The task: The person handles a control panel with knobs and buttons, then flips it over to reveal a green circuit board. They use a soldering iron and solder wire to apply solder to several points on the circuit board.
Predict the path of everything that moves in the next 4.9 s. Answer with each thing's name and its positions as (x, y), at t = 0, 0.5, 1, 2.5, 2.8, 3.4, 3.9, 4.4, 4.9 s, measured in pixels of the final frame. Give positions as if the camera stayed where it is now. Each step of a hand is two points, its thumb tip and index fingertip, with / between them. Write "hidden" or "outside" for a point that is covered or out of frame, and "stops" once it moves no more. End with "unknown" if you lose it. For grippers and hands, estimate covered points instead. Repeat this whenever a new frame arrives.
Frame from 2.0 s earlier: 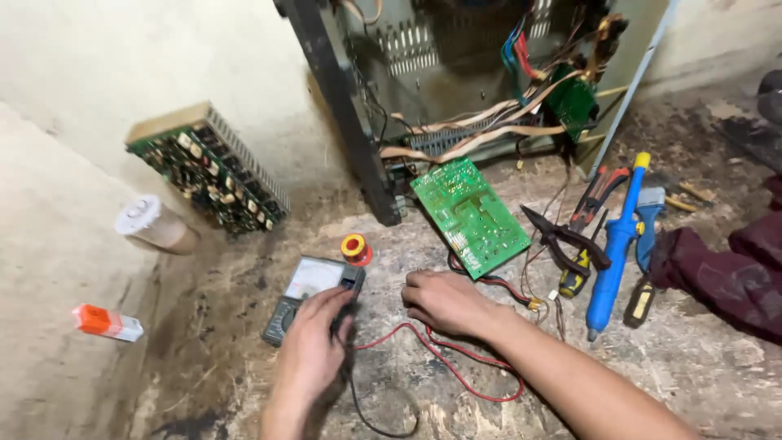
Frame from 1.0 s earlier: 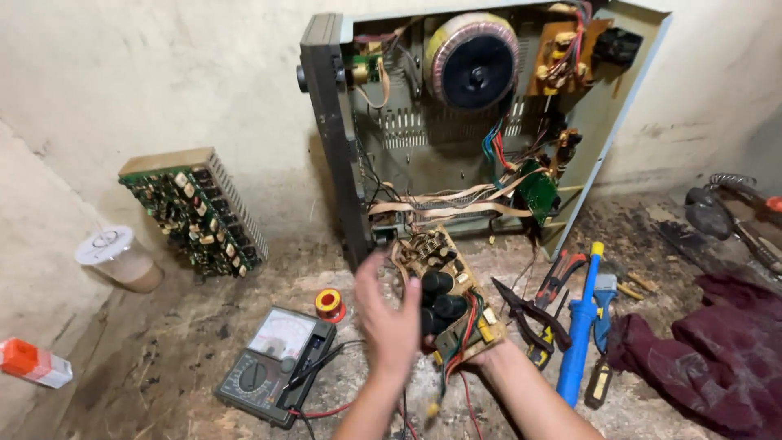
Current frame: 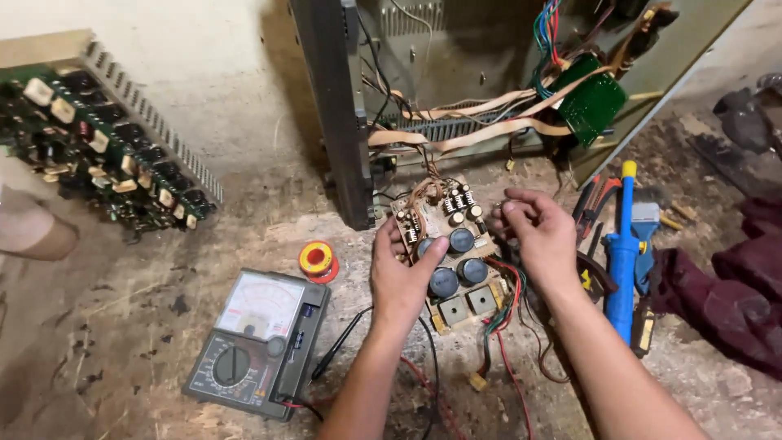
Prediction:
right hand: (511, 208)/(511, 194) (496, 218)/(493, 200) (492, 230)/(487, 213) (489, 236)/(490, 235) (490, 236)/(490, 234) (488, 234)/(485, 233) (487, 237)/(484, 234) stops

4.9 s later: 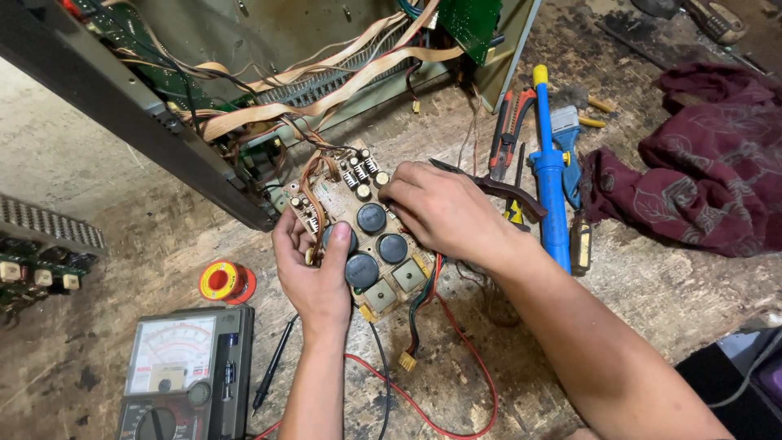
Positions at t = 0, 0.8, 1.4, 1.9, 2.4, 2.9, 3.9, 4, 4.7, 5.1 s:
left hand: (341, 229)/(293, 211) (342, 230)/(294, 213) (341, 230)/(292, 213) (339, 230)/(290, 210) (342, 234)/(289, 209) (340, 232)/(291, 209) (344, 233)/(287, 208) (343, 234)/(287, 208) (358, 246)/(270, 215) (358, 250)/(270, 223)
right hand: (393, 206)/(389, 200) (390, 203)/(389, 203) (391, 202)/(389, 198) (391, 203)/(388, 197) (397, 203)/(389, 199) (396, 204)/(392, 200) (394, 204)/(385, 191) (391, 203)/(383, 191) (403, 206)/(411, 207) (397, 209)/(409, 216)

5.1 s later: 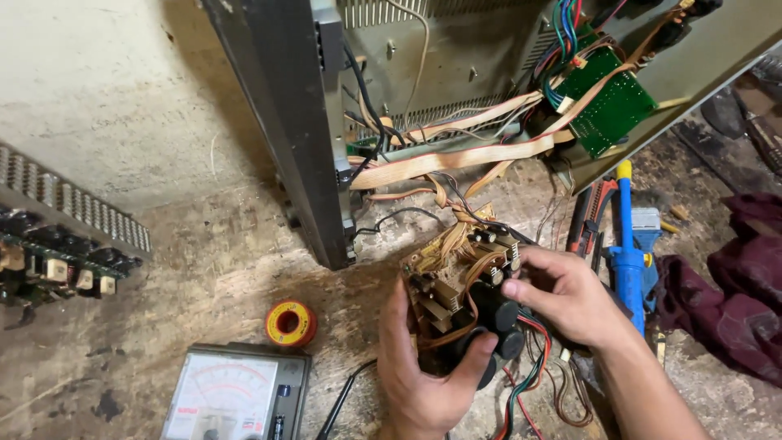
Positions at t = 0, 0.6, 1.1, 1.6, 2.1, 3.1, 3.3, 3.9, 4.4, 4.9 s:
green circuit board with large black capacitors: (467, 297) (465, 289) (461, 289) (463, 290) (451, 290) (452, 301) (458, 306) (467, 304) (455, 291) (458, 348)
left hand: (492, 341)/(398, 290) (487, 336)/(395, 285) (486, 339)/(392, 293) (481, 339)/(392, 288) (442, 293)/(389, 256) (479, 344)/(396, 273) (489, 359)/(402, 293) (504, 374)/(407, 306) (439, 311)/(383, 261) (394, 287)/(408, 276)
right hand: (505, 288)/(511, 295) (508, 282)/(521, 297) (498, 283)/(512, 297) (502, 277)/(510, 289) (502, 277)/(491, 248) (499, 280)/(494, 243) (505, 284)/(501, 250) (501, 288)/(525, 305) (523, 278)/(501, 248) (487, 336)/(459, 307)

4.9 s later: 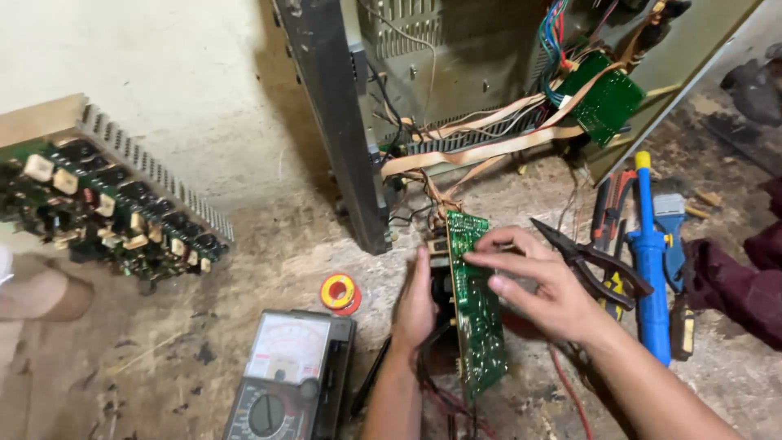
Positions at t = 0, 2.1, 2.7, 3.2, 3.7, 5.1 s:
green circuit board with large black capacitors: (472, 299) (433, 298) stops
red solder wire spool: (340, 293) (312, 276) (312, 277) (566, 404) outside hidden
orange-handled soldering iron: hidden hidden outside outside (562, 391) (538, 298)
left hand: (417, 249)/(433, 252) (322, 271)/(297, 269) (315, 272)/(303, 260) outside/(559, 387) outside/(490, 419) (368, 304)/(369, 304)

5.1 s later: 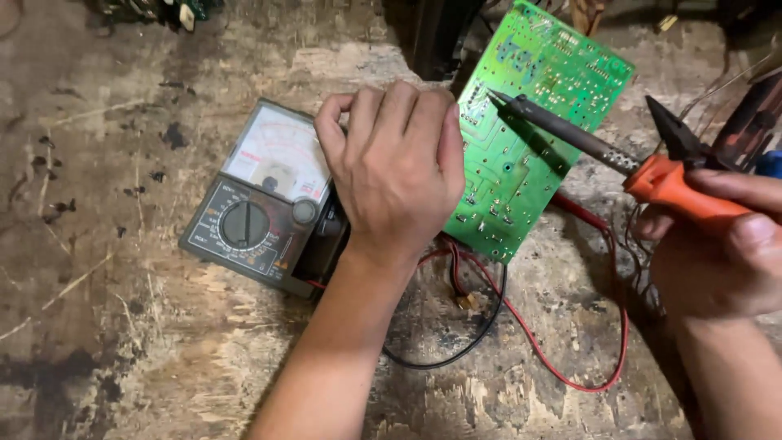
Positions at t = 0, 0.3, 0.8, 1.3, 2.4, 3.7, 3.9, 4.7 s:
green circuit board with large black capacitors: (532, 132) (532, 132) (532, 132) (532, 132) (513, 148) stops
orange-handled soldering iron: (666, 186) (667, 185) (669, 184) (672, 183) (701, 181) (688, 181) (683, 181) (693, 180)
left hand: (448, 102)/(445, 106) (452, 104)/(447, 101) (457, 105)/(451, 102) (452, 94)/(432, 82) (478, 79)/(464, 87) (473, 84)/(462, 89) stops
right hand: (741, 227)/(708, 184) (736, 219)/(700, 179) (739, 220)/(702, 181) (746, 217)/(705, 181) (778, 204)/(723, 171) (767, 204)/(708, 170) (758, 201)/(705, 171) (776, 206)/(717, 171)

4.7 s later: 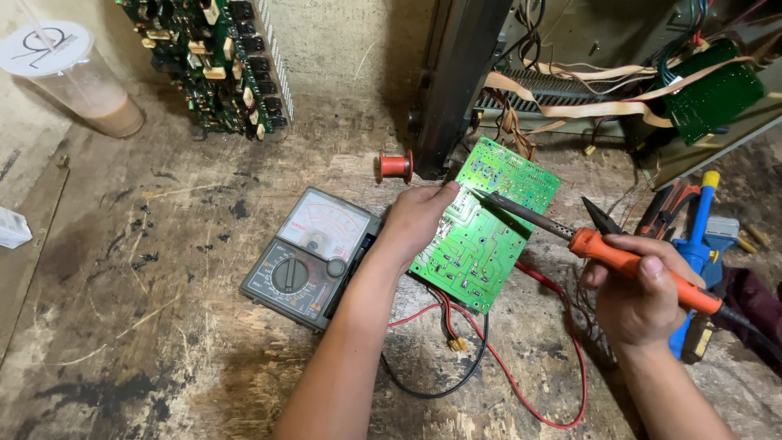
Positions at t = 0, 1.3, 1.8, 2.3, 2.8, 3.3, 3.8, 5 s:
red solder wire spool: (393, 166) (393, 166) (393, 166) (393, 166) (402, 166) (513, 307) (403, 231) (418, 237)
orange-handled soldering iron: (599, 248) (617, 241) (628, 227) (638, 214) (634, 244) (570, 294) (622, 245) (588, 261)
right hand: (643, 263)/(613, 243) (666, 260)/(638, 239) unknown

